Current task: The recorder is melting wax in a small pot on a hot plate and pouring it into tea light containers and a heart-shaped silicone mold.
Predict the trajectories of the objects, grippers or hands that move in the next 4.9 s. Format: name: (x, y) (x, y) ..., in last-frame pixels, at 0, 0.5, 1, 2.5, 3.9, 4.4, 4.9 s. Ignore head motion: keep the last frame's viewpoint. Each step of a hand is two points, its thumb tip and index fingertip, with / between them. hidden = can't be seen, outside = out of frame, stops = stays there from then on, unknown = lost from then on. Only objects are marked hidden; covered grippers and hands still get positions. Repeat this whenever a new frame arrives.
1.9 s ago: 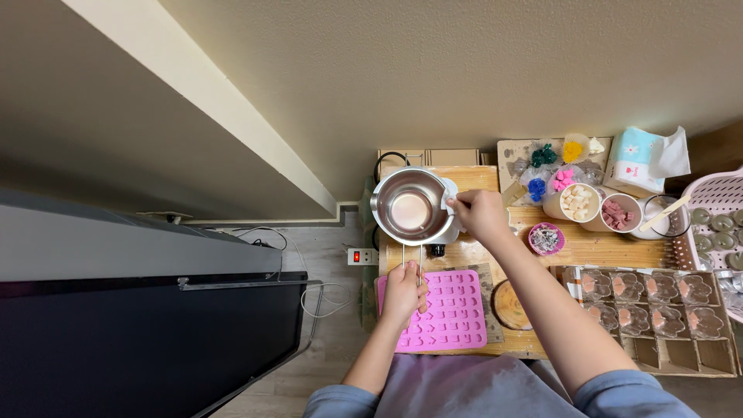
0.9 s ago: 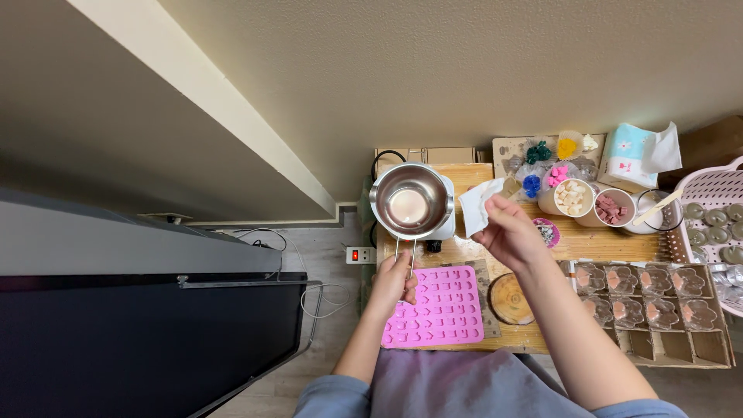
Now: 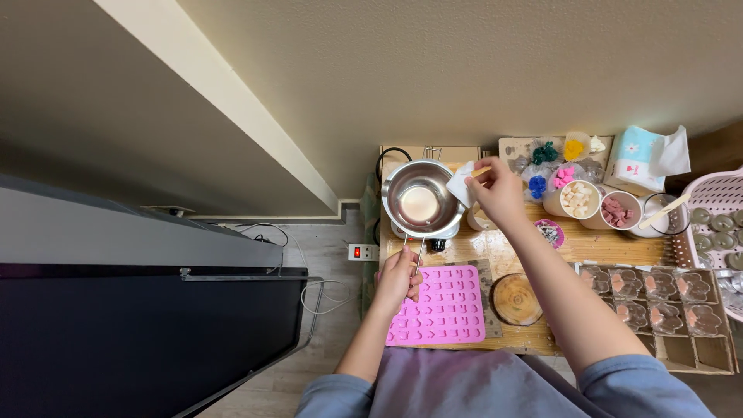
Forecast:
white tissue: (460, 183) (453, 186) (455, 178) (440, 215) (426, 227) (403, 227) (416, 183)
right hand: (469, 180)/(477, 171) (454, 186)/(462, 182) (458, 178)/(461, 179) (442, 218)/(450, 220) (429, 230)/(438, 232) (405, 229)/(415, 232) (420, 179)/(423, 178)

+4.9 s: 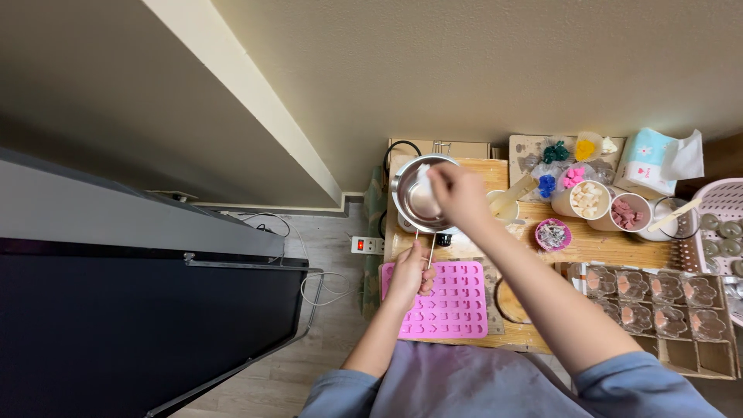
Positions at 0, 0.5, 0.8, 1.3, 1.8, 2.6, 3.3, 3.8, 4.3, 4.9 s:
white tissue: (425, 178) (501, 185) (515, 183) (482, 204) (469, 179) hidden hidden (610, 198) (575, 260) (528, 254)
left hand: (415, 240)/(431, 261) (407, 235)/(417, 259) (413, 246)/(397, 242) (406, 237)/(387, 231) (405, 231)/(385, 214) (401, 230)/(385, 213) (401, 227)/(382, 218) (404, 238)/(383, 222) (399, 246)/(389, 244) (407, 241)/(405, 242)
right hand: (429, 174)/(432, 173) (501, 187)/(499, 182) (513, 181)/(514, 171) (485, 208)/(477, 186) (473, 186)/(470, 179) (449, 162)/(440, 157) (433, 161)/(432, 155) (621, 189)/(625, 183) (584, 256)/(588, 246) (501, 260)/(507, 254)

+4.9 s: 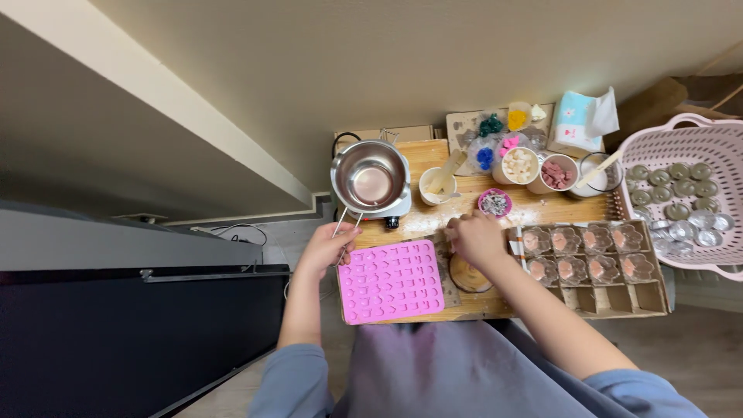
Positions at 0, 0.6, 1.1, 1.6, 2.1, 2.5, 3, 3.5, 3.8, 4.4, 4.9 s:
white tissue: (467, 226) (430, 229) stops
white plastic spoon: hidden (442, 193) (390, 173) (374, 177) (375, 170) (375, 171) (378, 171) (377, 187) (382, 178) (376, 177) (382, 181)
right hand: (450, 236)/(455, 230) (451, 194)/(459, 195) (409, 178)/(418, 181) (384, 181)/(393, 183) (391, 176)/(402, 180) (391, 175)/(403, 180) (392, 178)/(401, 179) (393, 188)/(403, 188) (395, 182)/(406, 183) (390, 181)/(399, 181) (396, 184)/(407, 182)

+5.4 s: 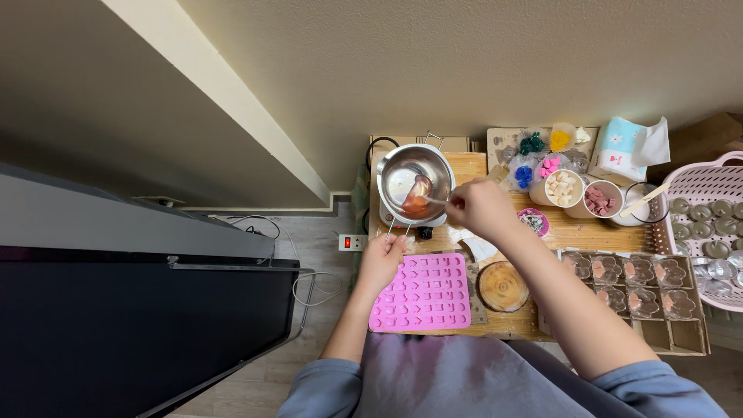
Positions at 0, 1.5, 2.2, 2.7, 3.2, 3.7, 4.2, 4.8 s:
stainless steel melting pot: (414, 183) (415, 187) (416, 189) (457, 204) (531, 243) (548, 257) (543, 260) (518, 251)
white plastic spoon: (432, 200) (436, 193) (435, 204) (490, 219) (542, 259) (556, 269) (568, 272) (588, 283)
left hand: (404, 238)/(404, 250) (404, 240)/(403, 252) (404, 242)/(403, 254) (439, 265)/(436, 277) (511, 311)/(502, 321) (536, 328)/(526, 335) (533, 332)/(525, 338) (513, 322)/(506, 332)
right hand: (448, 208)/(456, 206) (453, 198)/(463, 198) (458, 207)/(465, 205) (521, 223)/(524, 228) (586, 260)/(593, 269) (602, 267)/(604, 277) (619, 272)/(616, 278) (639, 289)/(631, 291)

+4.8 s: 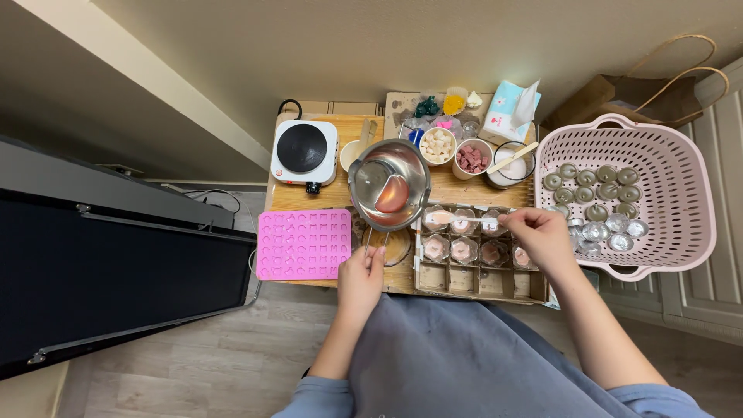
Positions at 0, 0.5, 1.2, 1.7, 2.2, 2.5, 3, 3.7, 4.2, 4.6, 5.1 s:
stainless steel melting pot: (389, 185) (393, 184) (421, 184) (439, 185) (441, 185) (437, 182) (427, 177) (430, 178) (456, 187) (472, 193) (475, 193)
white plastic spoon: (464, 218) (460, 225) (482, 207) (462, 201) (466, 203) (487, 209) (489, 232) (509, 222) (487, 203) (486, 216) (502, 214)
left hand: (382, 249)/(379, 261) (385, 248)/(383, 260) (407, 248)/(401, 261) (419, 249)/(413, 258) (420, 248)/(413, 257) (418, 244)/(412, 255) (409, 239)/(404, 250) (412, 242)/(406, 253) (430, 251)/(422, 259) (441, 254)/(433, 261) (444, 252)/(435, 259)
right hand: (506, 220)/(502, 223) (487, 238)/(493, 237) (526, 223)/(528, 223) (495, 205)/(496, 211) (508, 205)/(507, 213) (534, 216)/(530, 219) (521, 244)/(524, 245) (545, 239)/(547, 240) (524, 218)/(525, 220) (521, 220)/(520, 230) (547, 225)/(542, 231)

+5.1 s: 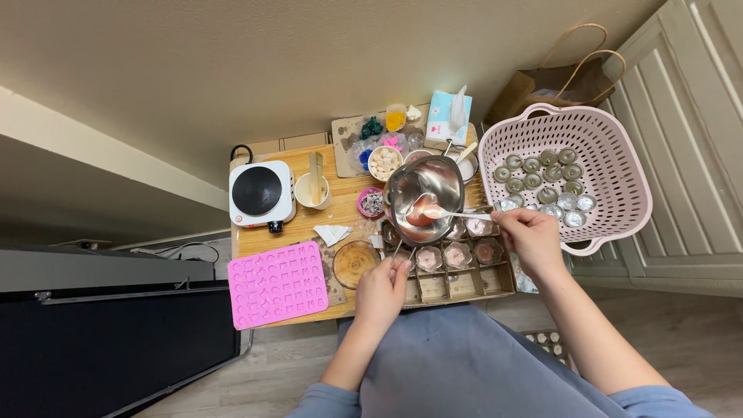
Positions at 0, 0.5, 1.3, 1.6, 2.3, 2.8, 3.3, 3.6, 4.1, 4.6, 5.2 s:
stainless steel melting pot: (424, 200) (405, 192) (411, 191) (428, 196) (442, 200) (440, 197) (421, 191) (417, 191) (407, 194) (392, 207) (375, 218)
white plastic spoon: (455, 214) (478, 227) (485, 220) (471, 206) (460, 221) (472, 215) (504, 228) (496, 231) (506, 226) (420, 212) (398, 232)
left hand: (407, 263)/(401, 271) (393, 255)/(388, 266) (398, 255)/(394, 264) (411, 259)/(406, 267) (421, 261)/(413, 273) (420, 260)/(412, 270) (404, 254)/(400, 264) (402, 253)/(397, 263) (394, 257)/(389, 267) (384, 272)/(381, 282) (372, 283)/(368, 297)
right hand: (497, 215)/(494, 223) (517, 233)/(515, 241) (523, 234)/(526, 235) (507, 220)/(511, 220) (496, 222)/(493, 229) (513, 218)/(512, 226) (543, 238)/(540, 243) (526, 247)/(529, 247) (536, 240)/(540, 242) (456, 219)/(460, 218) (429, 223)/(432, 232)

